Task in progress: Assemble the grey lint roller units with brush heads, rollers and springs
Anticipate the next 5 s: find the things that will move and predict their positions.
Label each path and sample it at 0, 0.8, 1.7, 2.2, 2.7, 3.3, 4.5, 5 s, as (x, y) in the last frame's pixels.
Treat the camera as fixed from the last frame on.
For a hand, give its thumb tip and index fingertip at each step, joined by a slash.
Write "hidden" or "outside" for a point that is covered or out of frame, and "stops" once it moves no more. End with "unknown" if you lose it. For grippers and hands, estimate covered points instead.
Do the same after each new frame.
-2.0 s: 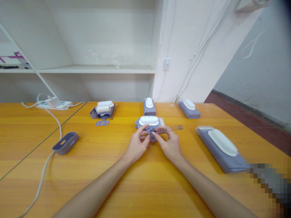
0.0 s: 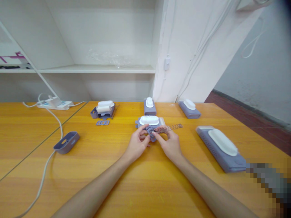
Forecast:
metal coil spring: (168, 128) (167, 129) (151, 122) (156, 132) (152, 135) (152, 128) (143, 128) (152, 130)
right hand: (155, 133)/(157, 130) (154, 134)/(156, 130) (154, 134)/(153, 132) (154, 134)/(154, 132) (154, 136)/(153, 132) (153, 136)/(150, 134) (152, 138)/(150, 133) (150, 141)/(148, 134)

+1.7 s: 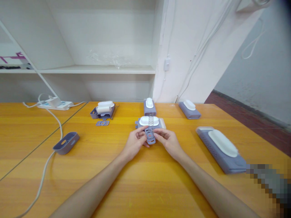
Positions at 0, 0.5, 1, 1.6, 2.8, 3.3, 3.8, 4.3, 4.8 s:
metal coil spring: (151, 122) (156, 133) (152, 136) (152, 128) (143, 129) (152, 130) (155, 123) stops
right hand: (154, 135)/(153, 132) (154, 135)/(153, 132) (154, 137)/(153, 132) (153, 137)/(150, 135) (152, 139)/(150, 134) stops

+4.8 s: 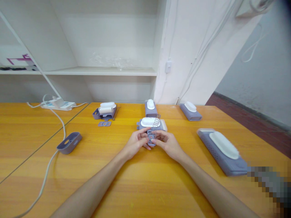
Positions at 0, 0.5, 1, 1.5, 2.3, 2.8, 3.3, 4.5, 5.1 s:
metal coil spring: (156, 124) (156, 126) (157, 129) (152, 129) (155, 135) (150, 131) (157, 142) (163, 120) (161, 119)
left hand: (153, 138)/(152, 128) (152, 139)/(151, 127) (153, 138)/(151, 127) (154, 137)/(152, 127) (153, 138)/(154, 131) (153, 138)/(152, 129) (153, 139)/(154, 131) (153, 137)/(151, 133) (152, 133)/(148, 136)
right hand: (152, 141)/(151, 134) (152, 141)/(151, 134) (152, 142)/(151, 134) (155, 137)/(154, 132) (155, 138)/(154, 136) (154, 140)/(152, 133) (153, 140)/(153, 136) (155, 137)/(153, 132) (162, 133)/(161, 130)

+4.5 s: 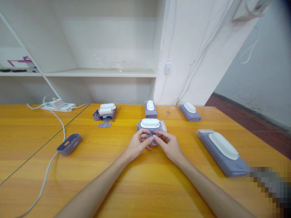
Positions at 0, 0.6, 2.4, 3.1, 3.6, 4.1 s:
grey slotted plastic plate: (153, 140) (153, 141) (171, 130) (177, 121) (177, 118) (170, 120)
metal coil spring: (162, 121) (161, 120) (168, 137) (171, 128) (170, 126) (165, 128)
grey oval end cap: (70, 144) (70, 144) (75, 142) (155, 148) (153, 143) (152, 144)
left hand: (153, 138)/(150, 134) (152, 134)/(148, 137) (81, 145)/(74, 143) (154, 155)/(155, 144) (154, 148)/(154, 136) (155, 149)/(154, 136)
right hand: (154, 138)/(153, 133) (162, 134)/(161, 131) (159, 138)/(155, 130) (163, 137)/(158, 125) (161, 137)/(157, 128) (158, 141)/(154, 131)

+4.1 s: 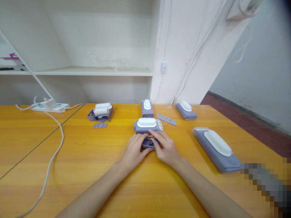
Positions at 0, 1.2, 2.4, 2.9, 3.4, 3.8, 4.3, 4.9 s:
grey slotted plastic plate: (166, 119) (158, 122) (154, 126) (123, 104) (139, 106) (143, 111) (140, 110) (143, 118)
metal coil spring: (161, 127) (155, 129) (153, 133) (130, 115) (135, 117) (137, 120) (131, 117) (132, 122)
grey oval end cap: (148, 144) (147, 144) (150, 142) (138, 130) (132, 131) (133, 132) (120, 129) (119, 130)
grey lint roller body with white brush head: (147, 125) (147, 125) (147, 125) (147, 125) (147, 128) (151, 129) (158, 124) (159, 124)
left hand: (152, 148)/(150, 136) (152, 148)/(151, 138) (152, 148)/(149, 138) (138, 132)/(136, 127) (131, 128)/(131, 127) (131, 127)/(130, 129) (116, 122)/(121, 123) (114, 120)/(119, 123)
right hand: (155, 141)/(150, 131) (154, 141)/(147, 135) (155, 144)/(146, 139) (160, 135)/(161, 122) (152, 137)/(157, 125) (152, 137)/(160, 120) (156, 132)/(169, 119) (158, 131)/(170, 118)

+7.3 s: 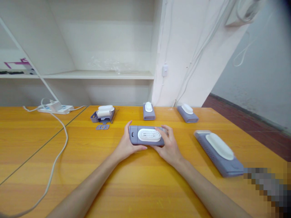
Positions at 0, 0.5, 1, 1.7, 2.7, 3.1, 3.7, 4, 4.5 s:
grey oval end cap: (133, 135) (134, 136) (136, 141) (147, 154) (94, 172) (55, 185) (48, 182) stops
grey lint roller body with white brush head: (150, 136) (149, 136) (148, 138) (147, 139) (104, 149) (72, 157) (68, 158) stops
left hand: (144, 147)/(132, 122) (145, 146)/(134, 124) (147, 147)/(139, 125) (156, 156)/(153, 134) (110, 147)/(112, 134) (83, 155)/(86, 139) (87, 140)/(83, 135) (100, 123)/(96, 119) (111, 113)/(106, 107)
right hand: (154, 143)/(155, 128) (153, 144)/(155, 127) (151, 146)/(156, 125) (157, 138)/(154, 130) (160, 135)/(157, 130) stops

